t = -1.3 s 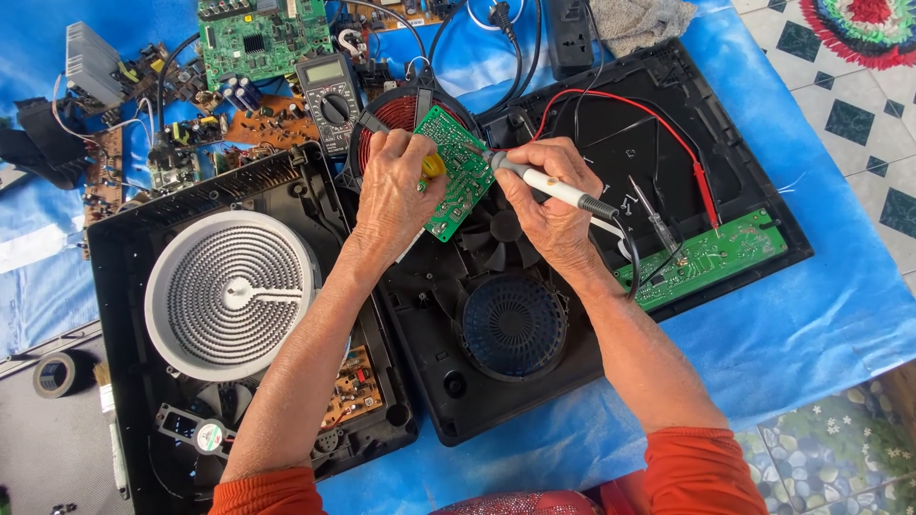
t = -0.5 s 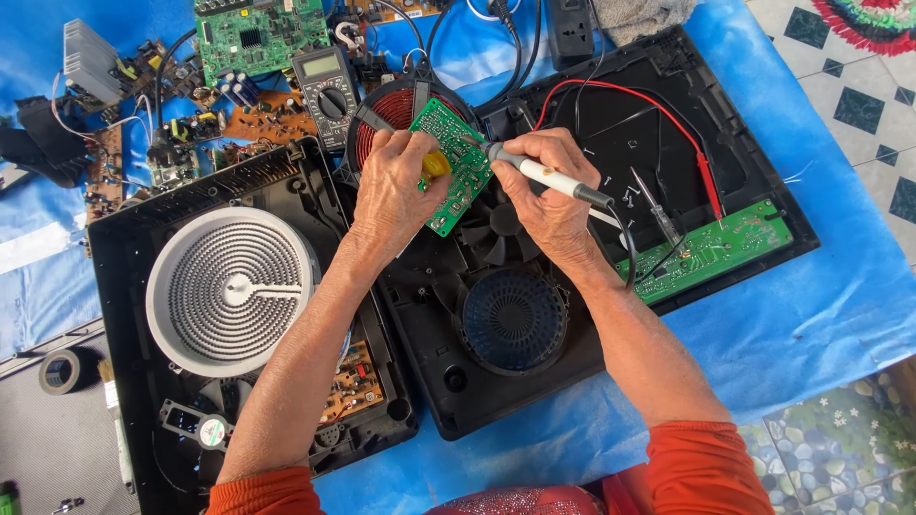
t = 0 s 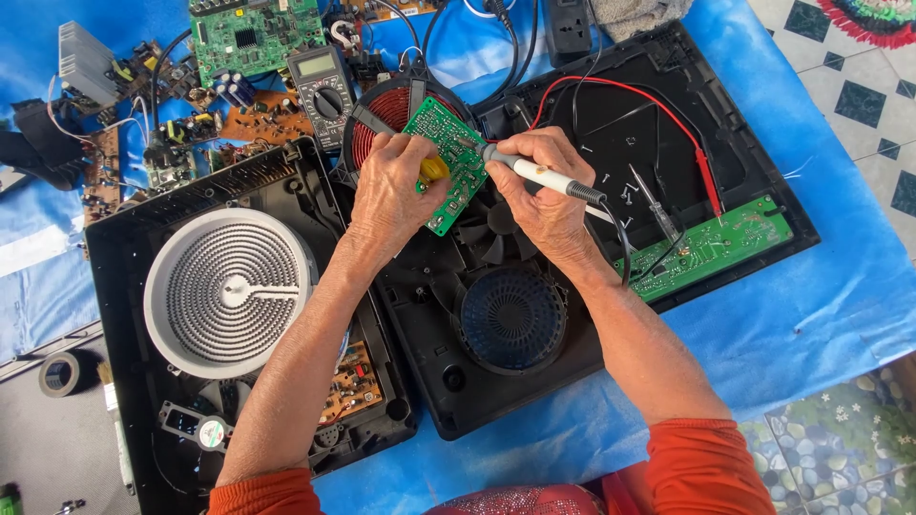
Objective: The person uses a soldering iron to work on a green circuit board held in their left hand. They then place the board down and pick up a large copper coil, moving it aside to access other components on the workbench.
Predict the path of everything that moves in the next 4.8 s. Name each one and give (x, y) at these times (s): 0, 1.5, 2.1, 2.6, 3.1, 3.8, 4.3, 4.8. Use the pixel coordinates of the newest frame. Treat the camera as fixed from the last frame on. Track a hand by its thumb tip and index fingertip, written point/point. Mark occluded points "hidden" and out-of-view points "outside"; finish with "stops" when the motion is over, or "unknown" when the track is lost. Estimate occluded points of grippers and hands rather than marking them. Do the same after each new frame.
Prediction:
white soldering iron: (541, 175) (536, 174) (545, 120) (546, 127) (539, 134) (534, 138) (534, 141) (531, 145)
square green circuit board with heatsink: (447, 166) (443, 164) (444, 175) (427, 179) (430, 172) stops
yellow solder wire spool: (432, 169) (432, 176) (432, 185) (418, 189) (422, 191) (431, 191) stops
left hand: (444, 183)/(433, 155) (450, 185)/(430, 167) (453, 192)/(432, 173) (434, 189)/(413, 174) (437, 195)/(418, 178) (448, 200)/(427, 175) stops
right hand: (485, 155)/(500, 148) (484, 156)/(498, 149) (497, 117)/(498, 124) (491, 124)/(507, 121) (483, 130)/(501, 124) (474, 133)/(492, 123) (473, 137)/(489, 126) (474, 142)/(490, 135)

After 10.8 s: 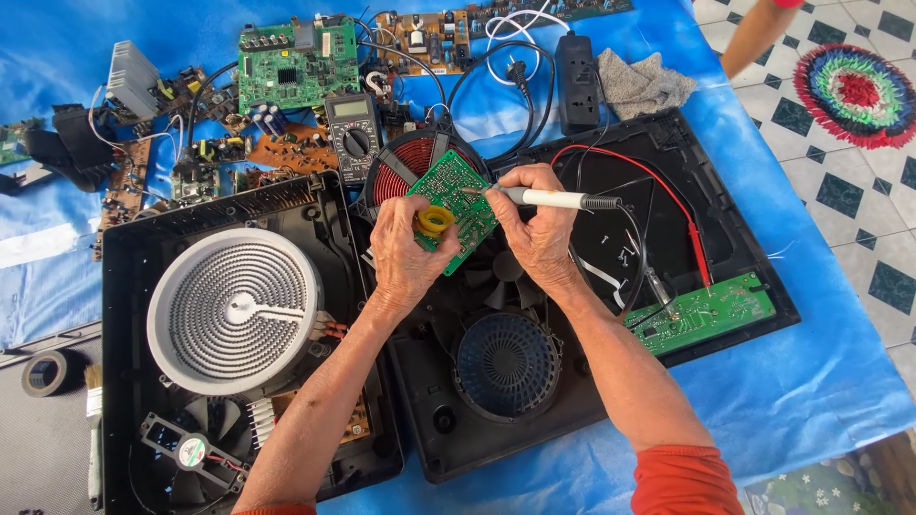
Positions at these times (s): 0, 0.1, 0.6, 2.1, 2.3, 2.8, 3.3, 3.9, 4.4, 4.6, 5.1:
right hand: (489, 185)/(504, 184) (487, 187)/(502, 185) (485, 187)/(500, 186) (480, 190)/(495, 185) (475, 192)/(492, 185) stops

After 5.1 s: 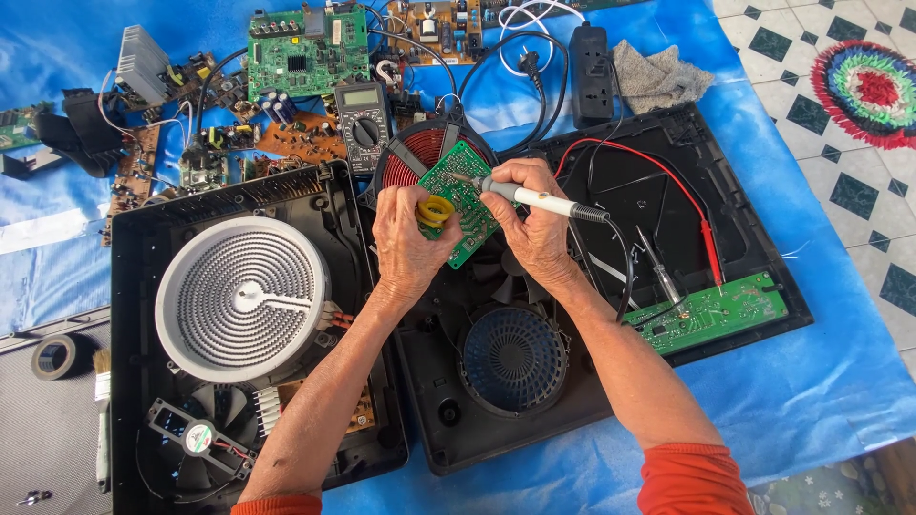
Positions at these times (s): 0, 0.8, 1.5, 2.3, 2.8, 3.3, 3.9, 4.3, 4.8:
white soldering iron: (535, 199) (532, 200) (607, 167) (505, 152) (488, 139) (492, 133) (481, 138) (450, 161) (419, 217)
square green circuit board with heatsink: (458, 200) (457, 201) (464, 203) (451, 202) (458, 206) (458, 205) (460, 226) (458, 256) (457, 297)
yellow solder wire spool: (434, 210) (433, 208) (434, 225) (420, 250) (402, 207) (394, 196) (401, 216) (390, 275) (394, 356)
round copper induction coil: (435, 169) (435, 169) (435, 169) (435, 169) (431, 173) (432, 169) (425, 191) (412, 232) (409, 292)
left hand: (452, 216)/(428, 200) (451, 213)/(428, 196) (459, 231)/(426, 211) (439, 261)/(420, 239) (421, 209)/(402, 200) (414, 190)/(396, 182) (407, 213)/(394, 207) (400, 272)/(396, 262) (391, 364)/(391, 347)
right hand: (481, 187)/(495, 175) (479, 191)/(493, 175) (552, 156)/(551, 167) (491, 178)/(501, 163) (481, 160)/(494, 158) (481, 164)/(495, 154) (473, 174)/(488, 168) (448, 199)/(464, 188) (435, 249)/(441, 242)

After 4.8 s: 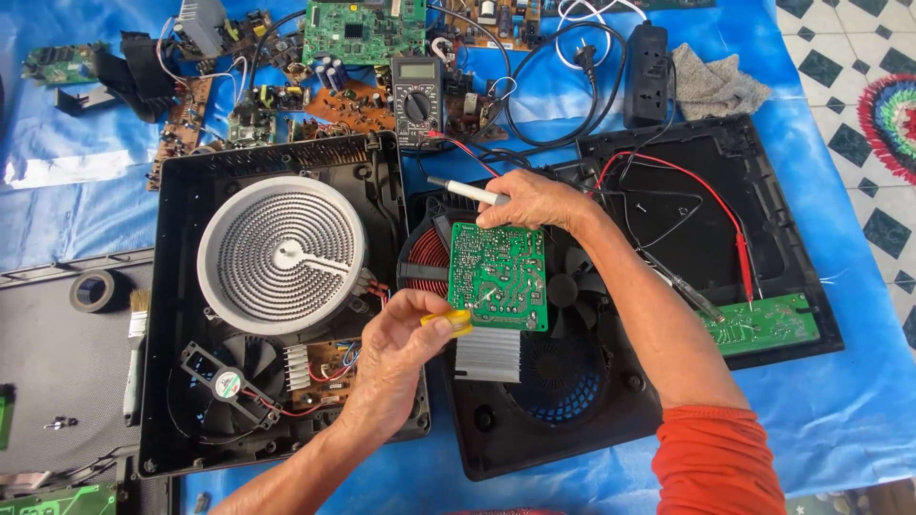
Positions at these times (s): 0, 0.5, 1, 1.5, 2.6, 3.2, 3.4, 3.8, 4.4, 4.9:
white soldering iron: (471, 192) (473, 200) (465, 201) (501, 178) (633, 194) (647, 217) (649, 202) (630, 202) (622, 217) (632, 220)
square green circuit board with heatsink: (498, 276) (497, 273) (496, 271) (507, 261) (510, 248) stops
yellow solder wire spool: (448, 322) (448, 369) (442, 352) (443, 313) (453, 298) (462, 261) (465, 244) (472, 254) (486, 255) (507, 279)
round copper induction coil: (452, 265) (452, 272) (449, 271) (464, 247) (471, 236) stops
left hand: (445, 329)/(445, 313) (447, 381)/(444, 354) (446, 371)/(441, 341) (449, 330)/(440, 307) (473, 310)/(456, 290) (481, 274)/(461, 243) (484, 261)/(461, 219) (485, 269)/(475, 233) (497, 271)/(493, 241) (523, 294)/(510, 258)
right hand: (483, 225)/(488, 220) (487, 229)/(491, 225) (477, 237)/(488, 228) (496, 224)/(517, 213) (585, 193)/(561, 222) (586, 208)/(571, 208) (581, 203)/(586, 184) (562, 205)/(562, 206) (557, 207)/(564, 209) (564, 202)/(570, 199)

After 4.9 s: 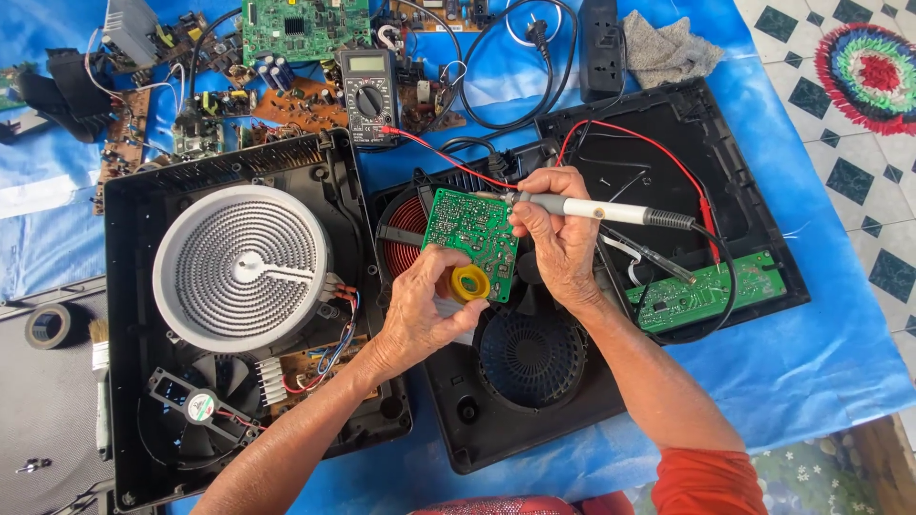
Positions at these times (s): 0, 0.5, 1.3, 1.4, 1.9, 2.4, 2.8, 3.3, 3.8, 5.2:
white soldering iron: (590, 209) (590, 199) (599, 196) (601, 196) (600, 201) (601, 193) (584, 199) (577, 202) stops
yellow solder wire spool: (468, 282) (456, 260) (445, 244) (446, 245) (444, 245) (443, 246) (454, 253) (448, 249) stops
left hand: (487, 296)/(469, 260) (475, 271)/(454, 237) (465, 255)/(441, 219) (464, 256)/(441, 219) (462, 256)/(440, 221) (462, 259)/(443, 223) (465, 265)/(457, 230) (460, 262)/(448, 230) stops
right hand: (517, 196)/(525, 191) (523, 193)/(528, 186) (533, 198)/(538, 194) (534, 196)/(538, 193) (535, 192)/(540, 186) (533, 191)/(538, 193) (518, 197)/(527, 199) (512, 202)/(523, 203) stops

